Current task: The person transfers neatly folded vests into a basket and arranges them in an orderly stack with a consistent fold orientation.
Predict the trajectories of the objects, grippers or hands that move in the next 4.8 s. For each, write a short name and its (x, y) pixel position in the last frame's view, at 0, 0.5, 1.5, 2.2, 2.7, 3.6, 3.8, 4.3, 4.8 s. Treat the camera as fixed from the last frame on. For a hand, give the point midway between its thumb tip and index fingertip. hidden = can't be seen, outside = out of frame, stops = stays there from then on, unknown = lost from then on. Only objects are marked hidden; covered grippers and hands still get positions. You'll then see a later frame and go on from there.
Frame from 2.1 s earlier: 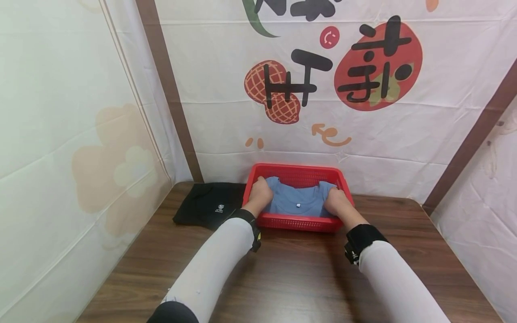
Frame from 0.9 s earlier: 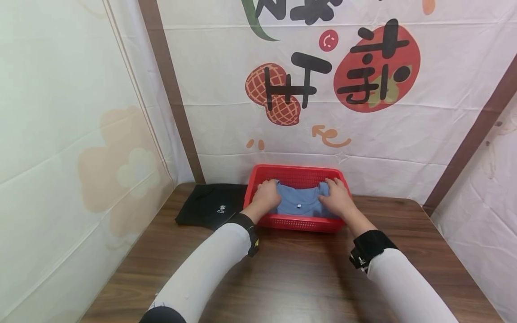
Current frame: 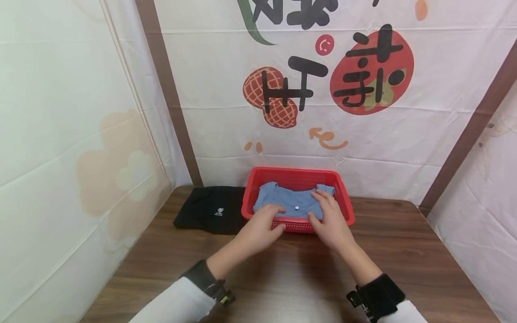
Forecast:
folded black vest with white logo: (211, 208) (211, 208) (211, 208) (211, 213) (210, 219) (207, 241) (207, 244) (211, 252) (217, 261)
left hand: (276, 219) (251, 251) (183, 223) (175, 227) (174, 231) (167, 256) (166, 261) (169, 271) (176, 280)
right hand: (298, 204) (282, 231) (209, 235) (210, 240) (208, 248) (206, 273) (206, 279) (212, 286) (220, 299)

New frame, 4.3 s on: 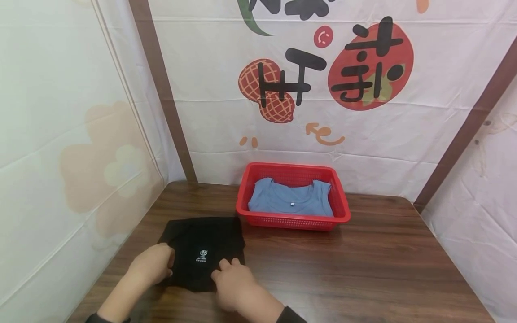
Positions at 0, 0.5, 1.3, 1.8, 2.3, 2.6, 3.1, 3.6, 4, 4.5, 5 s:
folded black vest with white logo: (204, 250) (211, 259) (238, 267) (260, 271) (283, 273) (292, 273) (295, 272) (296, 273) stops
left hand: (162, 270) (169, 279) (196, 288) (218, 292) (244, 295) (255, 296) (260, 286) (247, 256) (242, 248) (251, 254) (250, 258)
right hand: (205, 285) (214, 298) (242, 311) (268, 313) (296, 311) (306, 311) (310, 308) (323, 268) (326, 262) (318, 263) (314, 265)

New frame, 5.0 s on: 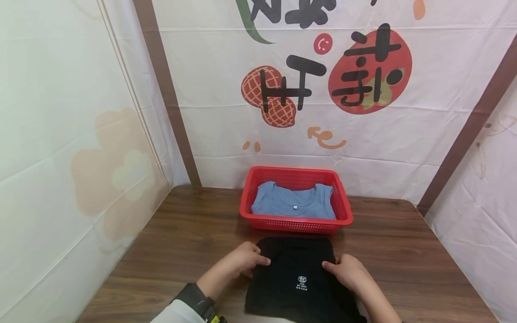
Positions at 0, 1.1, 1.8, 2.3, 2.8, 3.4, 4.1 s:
folded black vest with white logo: (299, 277) (299, 278) (297, 279) (297, 278) (299, 273) (301, 258) (301, 241)
left hand: (254, 260) (255, 261) (251, 257) (246, 255) (244, 248) (244, 233) (245, 216)
right hand: (317, 267) (319, 268) (320, 270) (324, 268) (327, 261) (328, 240) (326, 223)

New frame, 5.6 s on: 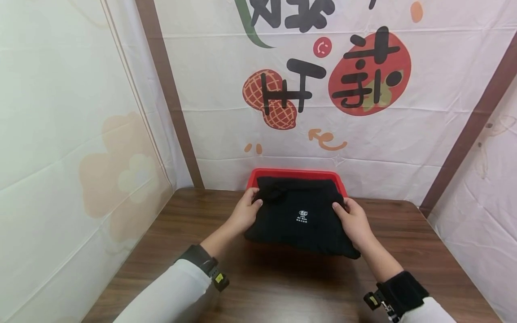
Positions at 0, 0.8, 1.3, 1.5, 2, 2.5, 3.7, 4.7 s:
folded black vest with white logo: (301, 214) (301, 207) (300, 203) (299, 201) (297, 197) (296, 193) (297, 188) (296, 193)
left hand: (251, 195) (253, 189) (253, 185) (253, 184) (251, 181) (252, 178) (255, 173) (256, 177)
right hand: (322, 202) (321, 194) (320, 190) (318, 190) (316, 187) (315, 183) (314, 176) (312, 183)

